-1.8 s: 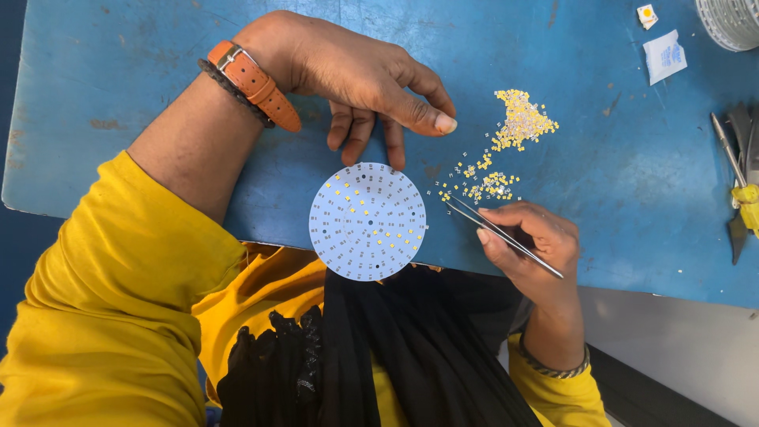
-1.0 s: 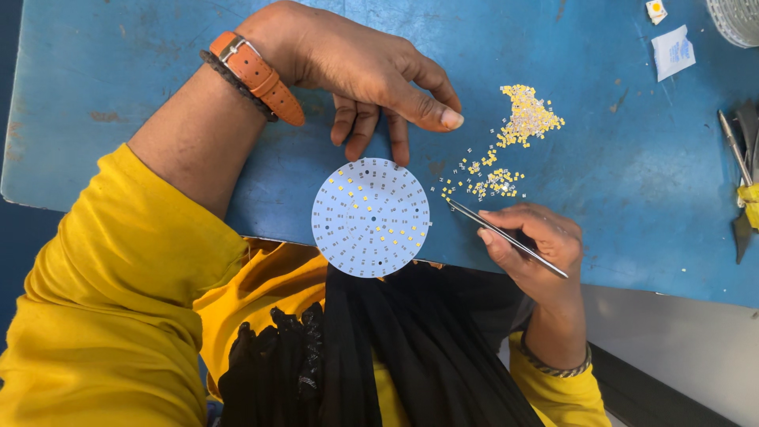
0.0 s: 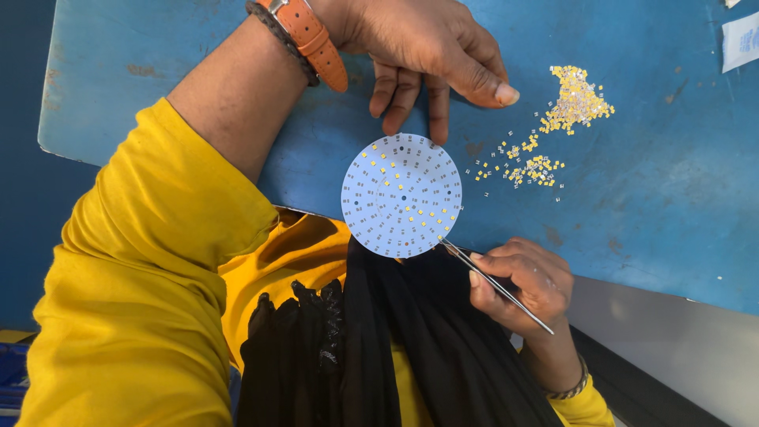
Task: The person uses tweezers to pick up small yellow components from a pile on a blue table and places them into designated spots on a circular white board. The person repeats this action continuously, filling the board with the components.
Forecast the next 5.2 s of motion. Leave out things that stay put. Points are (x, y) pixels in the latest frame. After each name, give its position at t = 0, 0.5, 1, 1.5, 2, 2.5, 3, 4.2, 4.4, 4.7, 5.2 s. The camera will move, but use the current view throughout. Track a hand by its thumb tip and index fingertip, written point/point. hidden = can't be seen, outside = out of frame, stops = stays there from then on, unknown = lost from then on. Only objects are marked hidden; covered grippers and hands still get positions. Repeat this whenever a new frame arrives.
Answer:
metal tweezers: (497, 286) (526, 236) (521, 233) (500, 277) (486, 280) (529, 234) (534, 240) (468, 297) (467, 296) (468, 298) (529, 242)
right hand: (471, 267)/(484, 259) (502, 220)/(515, 208) (495, 221)/(509, 203) (479, 252)/(491, 248) (465, 260)/(479, 251) (505, 216)/(519, 204) (505, 227)/(516, 213) (451, 273)/(461, 272) (450, 272)/(461, 272) (453, 272)/(467, 269) (504, 218)/(516, 207)

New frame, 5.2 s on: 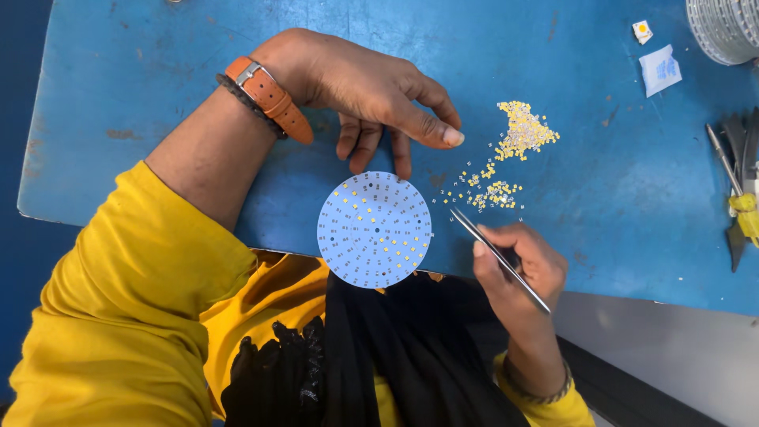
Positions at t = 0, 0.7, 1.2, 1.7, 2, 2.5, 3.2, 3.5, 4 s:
metal tweezers: (500, 261) (497, 253) (493, 252) (466, 324) (459, 320) (502, 261) (488, 253) (493, 240) (491, 237)
left hand: (454, 145)/(444, 128) (459, 147)/(445, 126) (463, 151)/(445, 125) (458, 136)/(439, 111) (458, 139)/(441, 107) (466, 149)/(450, 123) stops
right hand: (475, 240)/(485, 230) (471, 236)/(483, 225) (469, 237)/(482, 224) (446, 300)/(456, 295) (437, 298)/(445, 293) (481, 245)/(489, 238) (468, 236)/(476, 223) (472, 228)/(480, 216) (469, 227)/(480, 211)

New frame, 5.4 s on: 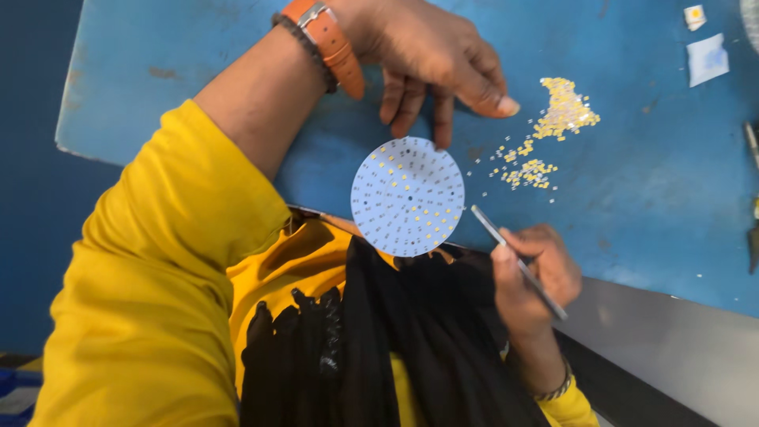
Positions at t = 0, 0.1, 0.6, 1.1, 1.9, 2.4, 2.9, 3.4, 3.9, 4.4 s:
metal tweezers: (519, 262) (490, 288) (458, 310) (476, 307) (533, 237) (523, 234) (520, 236) (506, 254) (487, 249) (511, 253)
round white circuit board: (408, 197) (408, 197) (408, 197) (408, 197) (408, 197) (408, 197) (406, 197) (409, 196) (405, 215) (405, 216)
left hand: (508, 115)/(487, 100) (503, 112)/(479, 99) (504, 116)/(483, 83) (501, 114)/(483, 86) (492, 120)/(479, 98) (492, 126)/(476, 94) (484, 123)/(476, 97) (508, 131)/(497, 125) (519, 155)/(498, 145) (506, 153)/(493, 142)
right hand: (500, 240)/(506, 236) (473, 265)/(484, 263) (442, 288)/(452, 284) (461, 287)/(473, 278) (512, 213)/(524, 207) (502, 219)/(515, 207) (495, 223)/(511, 207) (477, 251)/(484, 232) (458, 248)/(462, 231) (477, 246)/(483, 228)

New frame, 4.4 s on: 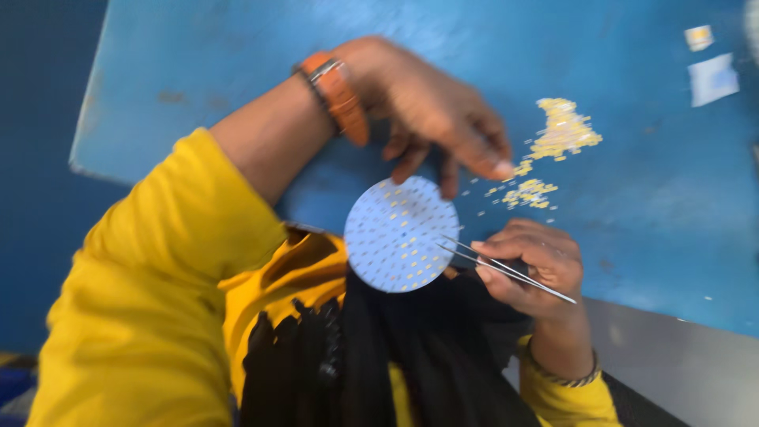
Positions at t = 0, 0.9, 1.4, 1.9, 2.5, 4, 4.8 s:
metal tweezers: (509, 272) (541, 241) (546, 242) (491, 255) (441, 262) (447, 258) (524, 238)
left hand: (502, 175)/(493, 161) (500, 178)/(494, 162) (504, 181)/(493, 164) (513, 179)/(499, 167) (551, 129)/(505, 150) (538, 133)/(502, 152) (524, 140)/(495, 156)
right hand: (476, 264)/(482, 246) (518, 228)/(525, 214) (522, 227)/(531, 216) (465, 243)/(474, 230) (414, 244)/(427, 234) (422, 241)/(435, 234) (500, 215)/(510, 210)

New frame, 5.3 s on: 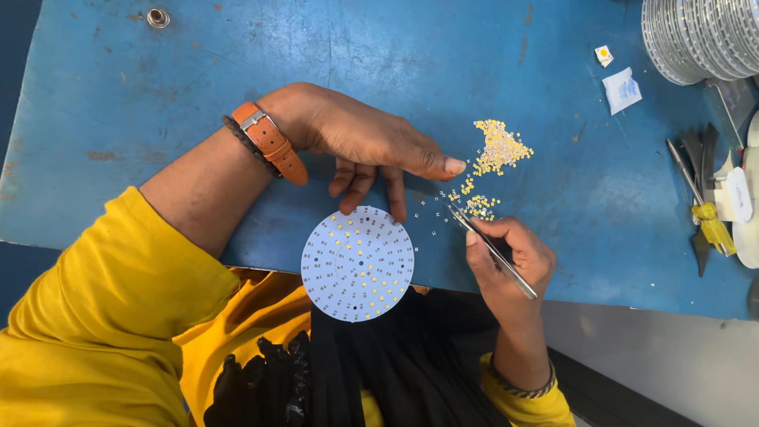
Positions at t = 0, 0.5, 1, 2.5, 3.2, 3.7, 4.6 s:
left hand: (460, 169)/(441, 170) (461, 177)/(437, 170) (461, 180)/(435, 176) (466, 154)/(444, 180) (455, 156)/(433, 176) (457, 159)/(435, 172) (471, 165)/(448, 180)

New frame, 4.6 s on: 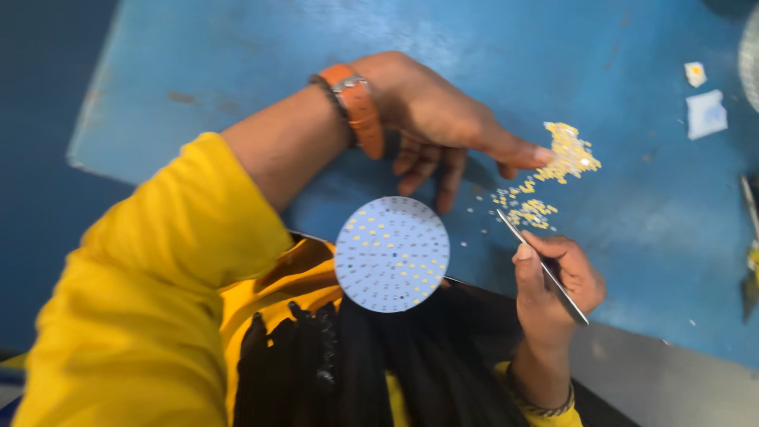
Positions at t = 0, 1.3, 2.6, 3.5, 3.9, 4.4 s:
metal tweezers: (543, 268) (530, 260) (459, 275) (428, 269) (429, 260) (438, 257)
left hand: (542, 166)/(501, 179) (530, 162)/(495, 166) (546, 162)/(507, 173) (558, 159)/(513, 165) stops
right hand: (525, 244)/(530, 238) (504, 241)/(520, 230) (432, 259)/(445, 251) (396, 266)/(406, 246) (397, 262)/(406, 240) (401, 253)/(413, 233)

